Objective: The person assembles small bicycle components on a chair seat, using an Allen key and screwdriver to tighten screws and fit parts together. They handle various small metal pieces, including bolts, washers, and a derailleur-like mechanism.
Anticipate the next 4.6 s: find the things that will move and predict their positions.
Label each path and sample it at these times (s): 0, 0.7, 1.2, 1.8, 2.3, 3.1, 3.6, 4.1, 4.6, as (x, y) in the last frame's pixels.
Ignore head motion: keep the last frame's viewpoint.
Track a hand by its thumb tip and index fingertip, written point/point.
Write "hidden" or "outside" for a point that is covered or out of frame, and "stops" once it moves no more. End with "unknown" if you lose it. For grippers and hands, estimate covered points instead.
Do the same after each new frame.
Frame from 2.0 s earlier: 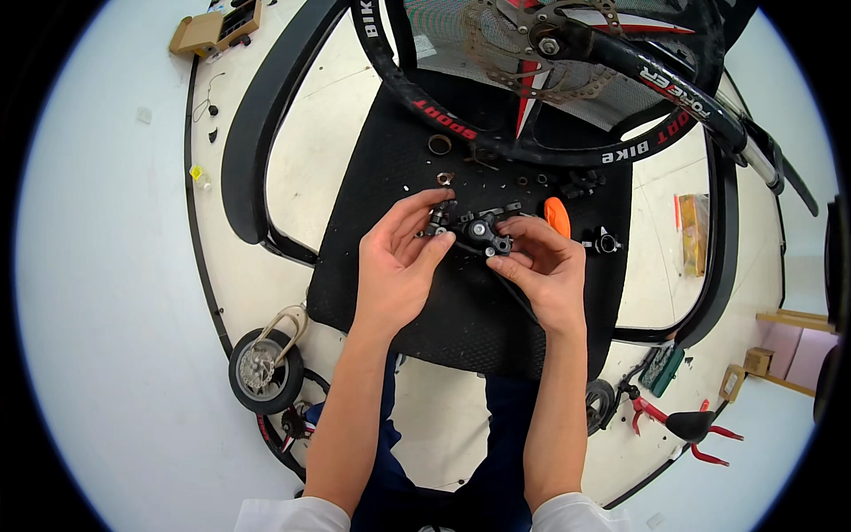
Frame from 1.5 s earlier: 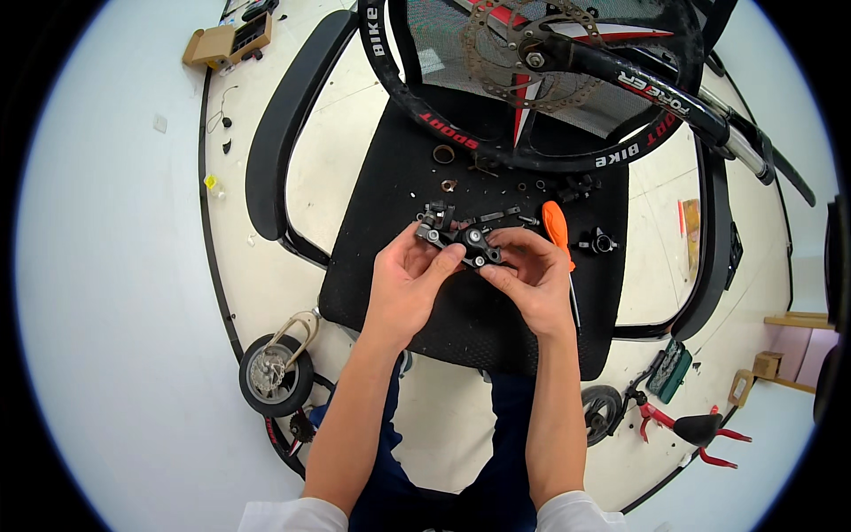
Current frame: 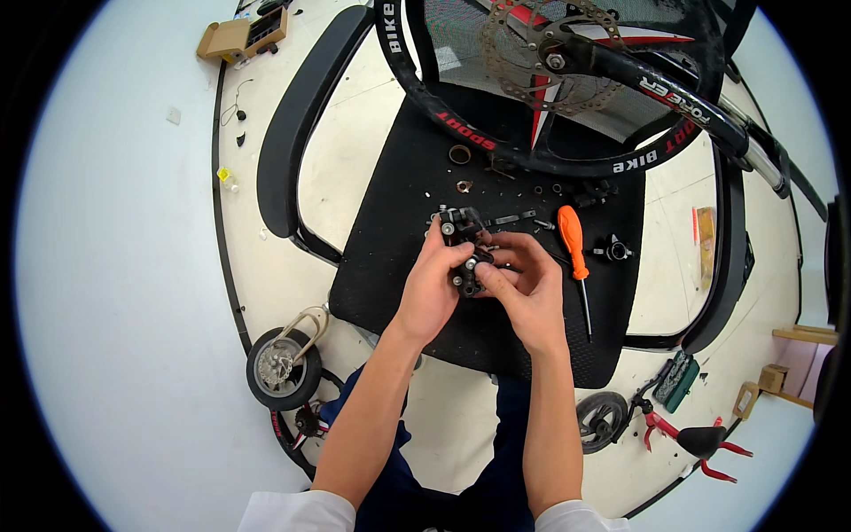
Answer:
black brake caliper: (464, 250) (459, 238) (420, 245) (402, 240) (428, 244) (445, 232) (450, 237) (445, 244) (440, 245)
round silver adjuster screw: hidden hidden hidden (455, 214) (457, 229) (457, 253) (457, 253) (453, 249) (448, 244)
thin black Allen key: hidden (551, 253) (551, 253) (551, 253) (551, 253) (551, 253) (551, 253) (551, 253) (552, 225)
left hand: (462, 246)/(476, 217) (465, 245)/(459, 215) (401, 233)/(451, 220) (430, 255)/(416, 230) (414, 213)/(426, 207) (448, 214)/(443, 211) (444, 215)/(447, 211) (440, 225)/(437, 205) (424, 217)/(441, 205)
right hand: (476, 268)/(489, 238) (469, 274)/(480, 245) (507, 262)/(516, 245) (471, 237)/(470, 210) (454, 238)/(460, 223) (463, 266)/(461, 240) (457, 265)/(462, 244) (485, 243)/(498, 252) (558, 229)/(558, 224)

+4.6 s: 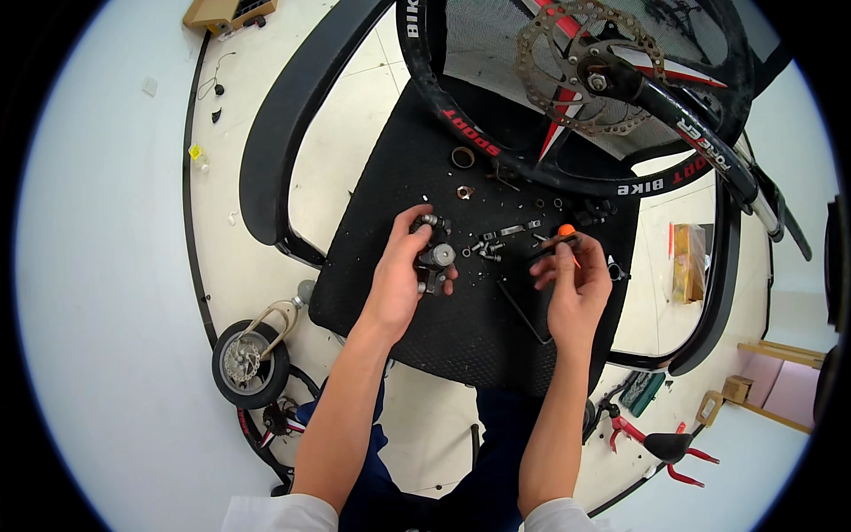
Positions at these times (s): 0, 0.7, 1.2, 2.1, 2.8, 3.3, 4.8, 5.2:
black brake caliper: (435, 254) (464, 264) (451, 262) (459, 250) (454, 248) (447, 246) (448, 250) (452, 257)
round silver adjuster screw: (443, 254) (474, 269) (461, 261) hidden hidden hidden hidden hidden
large black Allen key: (523, 311) (523, 311) (523, 311) (479, 281) (475, 277) (475, 279) (476, 277) (484, 289)
thin black Allen key: (555, 243) (533, 254) (555, 254) (532, 243) stops
left hand: (421, 224)/(437, 210) (458, 240)/(466, 226) (445, 235)/(451, 220) (460, 252)/(448, 215) (458, 252)/(446, 206) (450, 250)/(439, 205) (463, 275)/(447, 229) (463, 273)/(449, 243)
right hand: (559, 246)/(558, 241) (518, 259)/(516, 250) (531, 259)/(552, 251) (484, 284)/(489, 279) (474, 280)/(483, 278) (471, 276)/(476, 273) (479, 283)/(486, 282) (482, 299)/(482, 282)

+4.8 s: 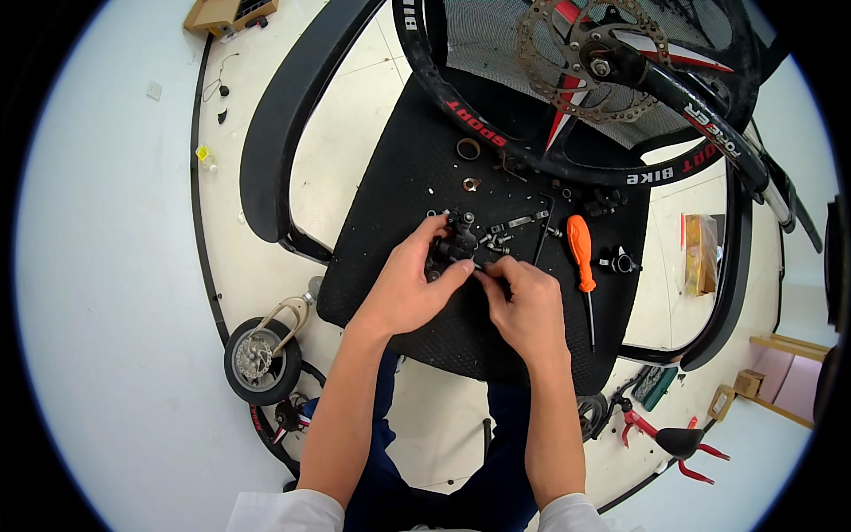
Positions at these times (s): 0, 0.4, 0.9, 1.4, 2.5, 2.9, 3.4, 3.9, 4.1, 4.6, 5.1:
black brake caliper: (456, 243) (460, 251) (440, 228) (431, 229) (440, 232) (448, 240) (438, 224) (440, 223) (439, 233) (449, 235) (458, 234)
large black Allen key: (484, 271) (492, 283) (496, 265) (489, 269) (491, 278) (489, 288) (507, 278) (497, 272) (505, 270) (523, 266) (531, 265)
left hand: (471, 269)/(455, 222) (471, 267)/(458, 237) (457, 246)/(441, 212) (446, 244)/(437, 236) (458, 248)/(438, 208) (463, 257)/(456, 248) (463, 243)/(447, 215) (478, 264)/(437, 209) (480, 270)/(442, 218) (462, 257)/(464, 224) (470, 263)/(457, 210)
right hand: (488, 277)/(495, 276) (491, 293)/(491, 276) (522, 272)/(506, 275) (516, 306)/(514, 271) (546, 283)/(519, 278) (535, 316)/(523, 288) (560, 283)/(534, 280) (550, 277)/(531, 273) (562, 286)/(539, 272) (584, 294)/(563, 281) (603, 275)/(567, 279)

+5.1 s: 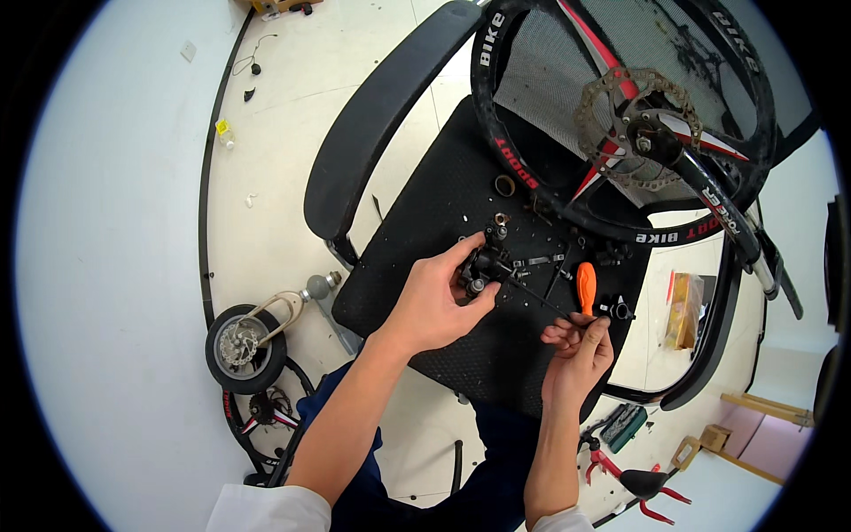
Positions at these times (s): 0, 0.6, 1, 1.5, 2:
black brake caliper: (485, 262) (505, 296) (501, 302) (491, 307) (485, 304)
round silver adjuster screw: hidden (521, 305) (510, 309) (496, 313) (489, 312)
large black Allen key: (543, 301) (573, 316) (532, 316) (513, 318) (501, 320)
left hand: (493, 290)/(487, 240) (516, 272)/(516, 284) (507, 272)/(523, 289) (508, 277)/(520, 277) (500, 274)/(501, 282)
right hand: (605, 318)/(572, 317) (624, 334)/(614, 322) (546, 317)/(546, 309) (507, 320)/(513, 309) (497, 320)/(498, 309)

